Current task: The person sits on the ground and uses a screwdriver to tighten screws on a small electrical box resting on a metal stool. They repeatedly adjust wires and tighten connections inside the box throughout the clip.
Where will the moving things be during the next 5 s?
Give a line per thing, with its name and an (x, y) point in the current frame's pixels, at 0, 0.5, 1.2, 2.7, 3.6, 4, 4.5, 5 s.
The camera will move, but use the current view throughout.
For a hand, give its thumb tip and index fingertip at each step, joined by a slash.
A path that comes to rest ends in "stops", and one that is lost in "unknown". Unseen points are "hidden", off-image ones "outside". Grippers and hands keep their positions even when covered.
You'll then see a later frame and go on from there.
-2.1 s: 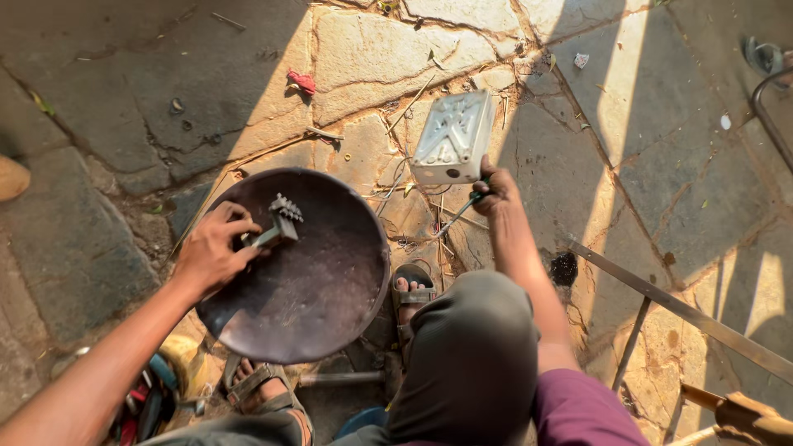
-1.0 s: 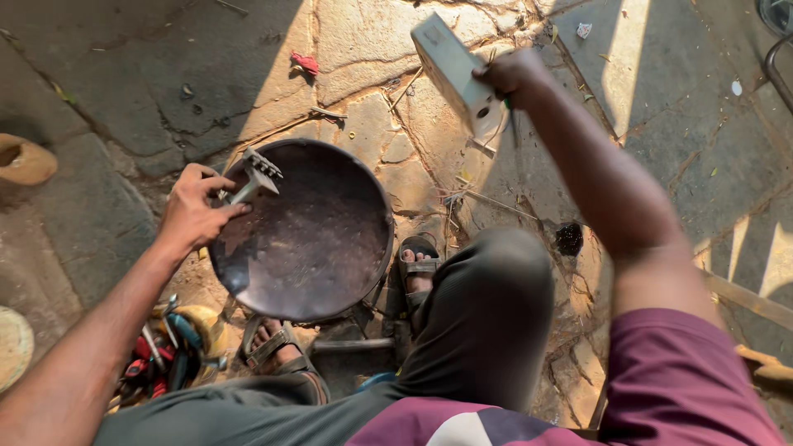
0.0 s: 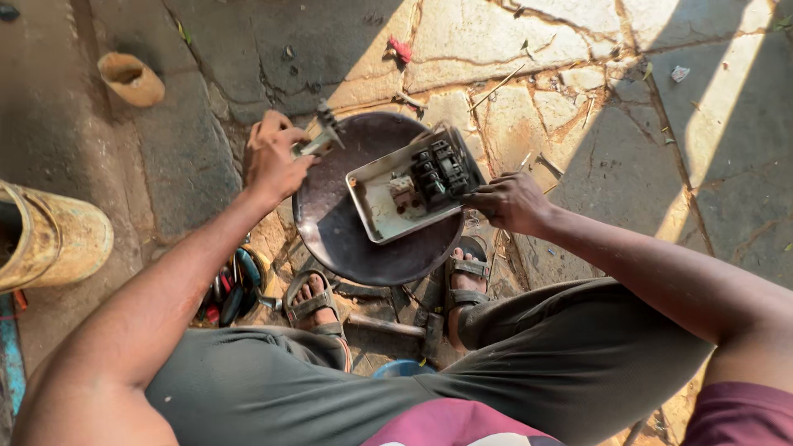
metal electrical switch box: (413, 183) (410, 187) (415, 188) (380, 187) (389, 198) (388, 200) stops
green-handled screwdriver: (533, 143) (497, 190) (626, 87) (510, 95) (425, 106) (427, 110) stops
metal switch lever with prongs: (321, 135) (356, 147) (350, 143) stops
left hand: (317, 161)/(307, 148) (342, 169)/(339, 157) (391, 251)/(371, 231) (339, 255)/(338, 242) (426, 140)/(426, 140) (425, 148)/(421, 151) (426, 147)/(410, 153) (410, 150)/(409, 152)
right hand: (476, 206)/(457, 205) (476, 197)/(467, 184) (594, 109)/(626, 65) (490, 109)/(503, 75) (435, 111)/(432, 85) (432, 114)/(434, 90) (440, 111)/(439, 95) (400, 101)/(402, 132)

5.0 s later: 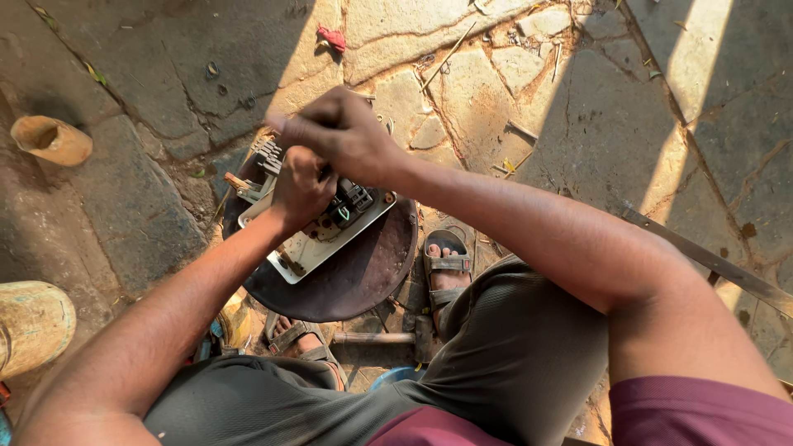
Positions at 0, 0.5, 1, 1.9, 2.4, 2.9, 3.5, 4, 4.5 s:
green-handled screwdriver: (332, 125) (327, 131) (327, 139) (332, 145) (334, 149) (337, 154) (348, 162) stops
left hand: (339, 162)/(338, 164) (348, 155)/(345, 152) (349, 161)/(350, 156) (351, 172)/(350, 181) (353, 166)/(353, 158) (347, 175)/(353, 170) (353, 186)/(360, 180) (350, 189)/(352, 188) (358, 179)/(358, 180)
right hand: (280, 129)/(302, 158) (331, 138)/(298, 123) (341, 152)/(304, 126) (309, 152)/(337, 182) (334, 179)/(310, 142) (341, 172)/(309, 139) (351, 181)/(329, 152) (337, 183)/(338, 185) (335, 192)/(331, 169)

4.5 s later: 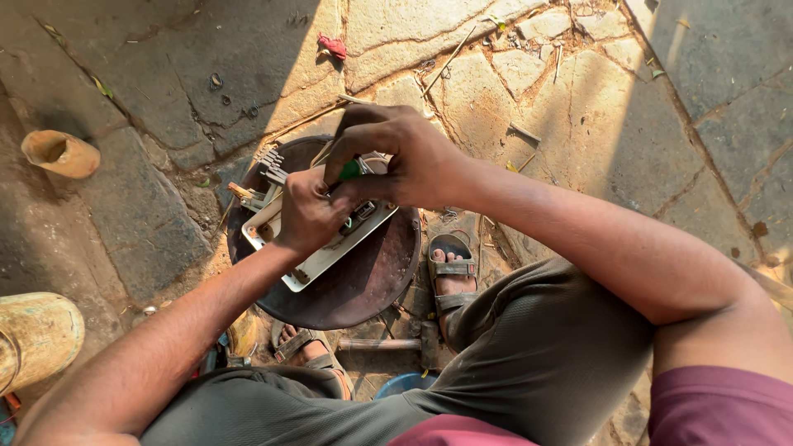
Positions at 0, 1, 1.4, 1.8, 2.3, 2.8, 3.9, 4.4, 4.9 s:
metal electrical switch box: (320, 228) (320, 219) (325, 217) (327, 215) (325, 215) (328, 215) (328, 216) (328, 215) (285, 262)
green-handled screwdriver: (349, 171) (205, 115) (259, 195) (265, 191) (259, 187) (261, 186) (258, 183) (248, 163) (323, 185)
bundle of thin wires: (322, 151) (345, 153) (337, 145) (331, 152) (339, 157) (341, 148) (398, 82) (295, 224) (295, 224)
left hand: (361, 185)/(362, 186) (243, 143)/(249, 137) (281, 221)/(262, 222) (286, 218)/(261, 218) (284, 212)/(260, 200) (286, 214)/(264, 207) (281, 207)/(261, 203) (266, 185)/(259, 189) (319, 211)/(309, 193)
right hand: (338, 200)/(334, 176) (344, 144)/(369, 146) (354, 147)/(362, 149) (369, 120)/(379, 123) (364, 140)/(373, 138) (383, 126)/(393, 124) (466, 10)/(467, 11) (423, 47)/(450, 2) (300, 169)/(306, 121)

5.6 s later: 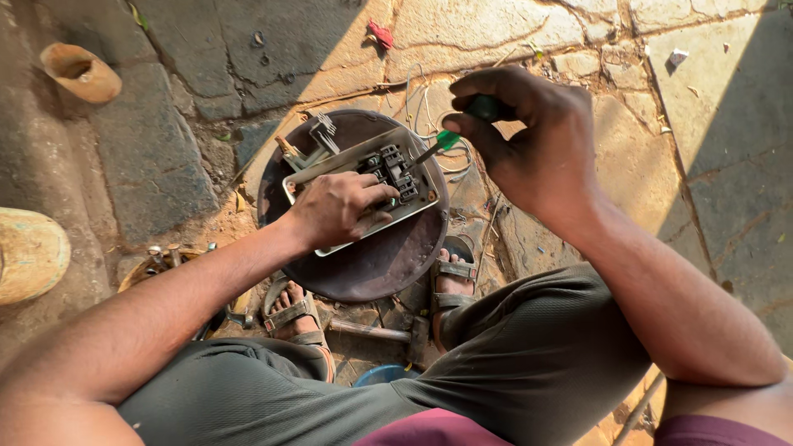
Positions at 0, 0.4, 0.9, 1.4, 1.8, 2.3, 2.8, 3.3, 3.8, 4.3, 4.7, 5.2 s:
metal electrical switch box: (362, 190) (362, 190) (357, 205) (378, 164) (379, 162) (382, 165) (369, 182) stops
green-handled screwdriver: (451, 136) (458, 134) (370, 186) (307, 213) (307, 220) (301, 231) (375, 203) (337, 237) (337, 233) (337, 230) (336, 231) (330, 221)
left hand: (386, 217)/(389, 196) (393, 185)/(388, 186) (376, 210)/(378, 197) (353, 229)/(354, 204) (357, 231)/(359, 205) (355, 244)/(357, 202) (351, 254)/(367, 210) (344, 232)/(370, 207) (346, 231)/(373, 206) (358, 224)/(374, 201) (354, 226)/(375, 201) (353, 230)/(374, 205)
right hand: (449, 118)/(459, 91) (454, 116)/(465, 84) (354, 213)/(342, 178) (294, 243)/(281, 206) (294, 249)/(282, 209) (292, 260)/(278, 220) (302, 271)/(278, 227) (300, 305)/(283, 257) (297, 299)/(280, 247) (300, 298)/(280, 241) (300, 302)/(280, 245) (280, 292)/(262, 235)

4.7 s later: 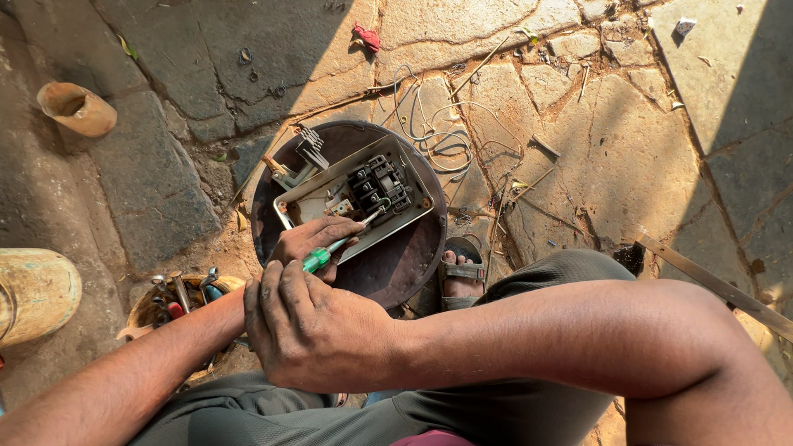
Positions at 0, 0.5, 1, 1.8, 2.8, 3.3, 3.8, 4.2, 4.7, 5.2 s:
metal electrical switch box: (354, 198) (354, 199) (355, 196) (365, 176) (349, 197) (360, 198) (354, 201) (352, 205) (366, 178) (362, 183)
green-handled screwdriver: (321, 256) (314, 247) (321, 244) (283, 253) (287, 249) (287, 246) (298, 232) (302, 228) (299, 229) (307, 239)
left hand: (343, 246)/(361, 220) (342, 251)/(362, 224) (343, 246)/(364, 221) (326, 271)/(323, 230) (353, 232)/(336, 224) (353, 234)/(337, 222) (348, 228)/(355, 218) (350, 226)/(361, 214) (331, 253)/(321, 213) (338, 243)/(342, 222)
right hand: (285, 336)/(258, 281) (265, 327)/(240, 272) (264, 327)/(244, 274) (291, 286)/(253, 271) (389, 202)/(391, 196) (421, 166)/(434, 177) (467, 149)/(475, 149) (394, 151)/(385, 126) (297, 268)/(270, 233) (302, 273)/(266, 255)

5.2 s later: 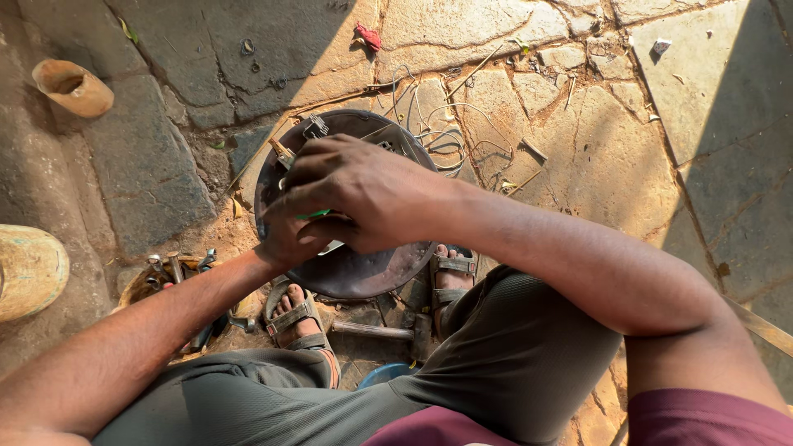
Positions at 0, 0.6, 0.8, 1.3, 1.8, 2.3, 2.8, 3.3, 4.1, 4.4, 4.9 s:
metal electrical switch box: (365, 167) (363, 176) (363, 176) (341, 196) (364, 194) stops
green-handled screwdriver: (315, 214) (309, 220) (316, 198) (319, 204) (355, 128) (362, 120) (368, 119) (341, 127) (321, 162) (331, 155) (334, 157)
left hand: (341, 224)/(345, 204) (332, 171)/(320, 143) (314, 158)/(301, 127) (324, 161)/(317, 144) (325, 191)/(335, 168) (325, 175)/(342, 169) (334, 179)/(341, 170) stops
right hand: (315, 239)/(282, 219) (315, 245)/(291, 210) (305, 225)/(299, 182) (334, 223)/(312, 199) (349, 148)/(331, 111) (358, 124)/(362, 88) (363, 120)/(372, 87) (333, 141)/(325, 111) (344, 117)/(346, 142) (340, 77)/(376, 119) (354, 79)/(360, 122)

